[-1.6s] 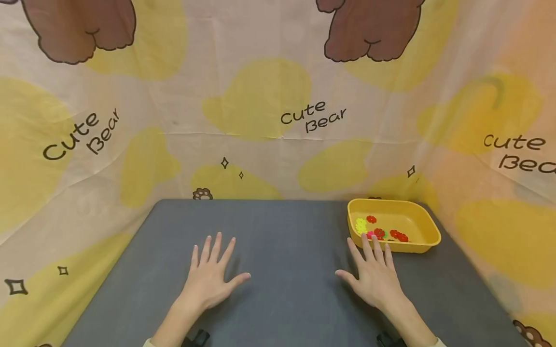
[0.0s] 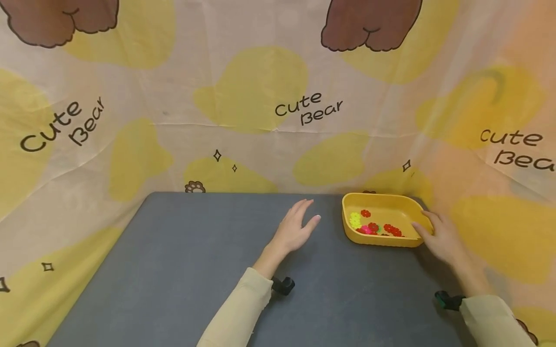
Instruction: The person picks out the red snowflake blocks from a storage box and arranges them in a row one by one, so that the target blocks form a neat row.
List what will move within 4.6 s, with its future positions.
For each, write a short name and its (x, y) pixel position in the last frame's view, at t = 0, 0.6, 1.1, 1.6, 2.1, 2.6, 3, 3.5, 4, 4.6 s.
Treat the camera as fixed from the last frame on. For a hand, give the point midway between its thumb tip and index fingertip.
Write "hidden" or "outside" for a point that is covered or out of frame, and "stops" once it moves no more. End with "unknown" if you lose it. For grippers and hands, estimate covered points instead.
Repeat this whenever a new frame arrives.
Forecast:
yellow plastic storage box: (387, 219) (387, 219) (387, 219) (380, 220) (357, 222) (328, 222) (300, 228) (275, 235) (255, 240) (250, 240)
left hand: (312, 209) (336, 217) (348, 218) (343, 218) (319, 219) (290, 222) (261, 229) (233, 237) (213, 242) (212, 240)
right hand: (416, 217) (418, 221) (419, 221) (413, 224) (389, 224) (361, 225) (333, 231) (307, 238) (288, 247) (290, 239)

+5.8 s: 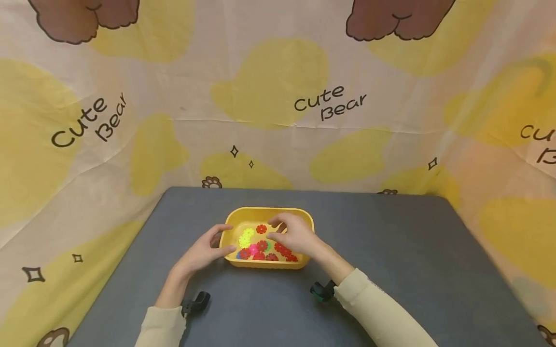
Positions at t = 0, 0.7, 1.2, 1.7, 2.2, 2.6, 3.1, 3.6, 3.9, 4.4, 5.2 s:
red snowflake block: (261, 246) (262, 246) (261, 244) (263, 240) (274, 236) (305, 230) (332, 215) (331, 223) stops
right hand: (264, 231) (255, 245) (256, 245) (256, 242) (270, 241) (300, 232) (328, 217) (326, 223) (329, 223) (323, 225) (279, 230)

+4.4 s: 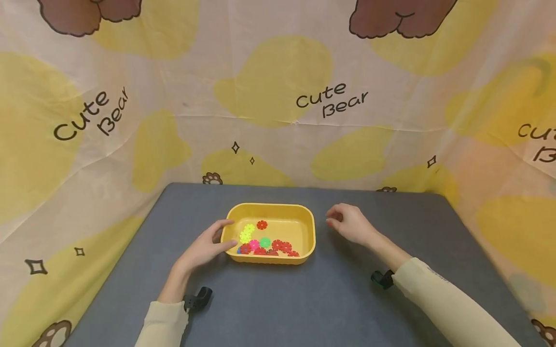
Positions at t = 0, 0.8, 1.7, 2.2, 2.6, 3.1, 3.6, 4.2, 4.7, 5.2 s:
red snowflake block: (277, 245) (277, 245) (277, 245) (276, 244) (273, 243) (271, 236) (275, 227) (305, 218) (338, 214) (347, 218)
right hand: (323, 221) (281, 226) (269, 244) (269, 246) (266, 245) (265, 235) (269, 228) (300, 220) (334, 215) (342, 219)

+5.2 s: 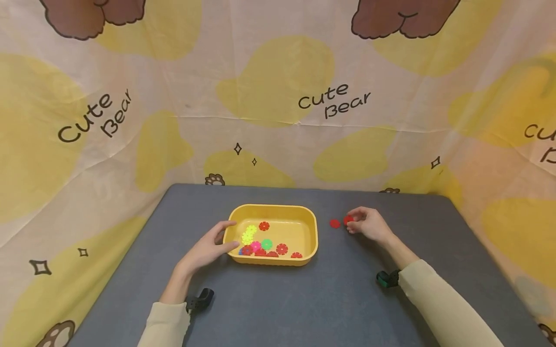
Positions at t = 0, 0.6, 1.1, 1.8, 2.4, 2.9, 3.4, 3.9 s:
right hand: (344, 221) (345, 223) (341, 214) (306, 219) (281, 233) (273, 245) (271, 250) (270, 249)

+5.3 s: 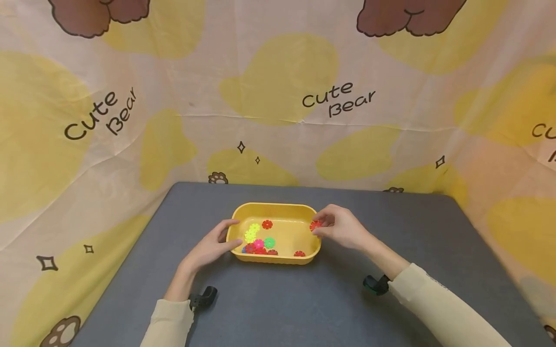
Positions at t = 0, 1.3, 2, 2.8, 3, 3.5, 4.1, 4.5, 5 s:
red snowflake block: (315, 226) (364, 223) stops
red snowflake block: (272, 253) (272, 253) (272, 253) (272, 253) (272, 253) (272, 253) (271, 250) (271, 246) (273, 238)
right hand: (310, 229) (357, 223) (350, 215) (294, 225) (281, 232) (268, 245) (265, 254) (265, 252) (265, 243)

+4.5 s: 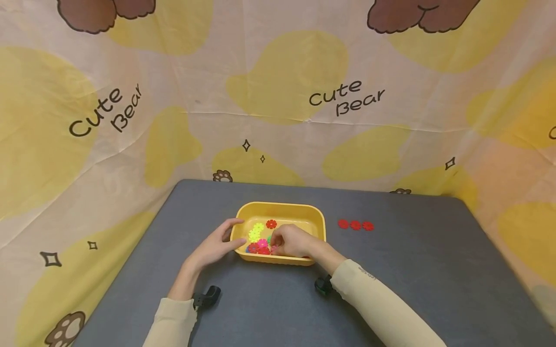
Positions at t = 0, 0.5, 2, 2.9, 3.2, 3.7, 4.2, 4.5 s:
red snowflake block: (275, 247) (278, 238) (345, 223) (386, 220) (383, 225) (381, 226) hidden hidden
right hand: (269, 252) (269, 244) (341, 227) (380, 221) (376, 225) (377, 226) (362, 220) (344, 220)

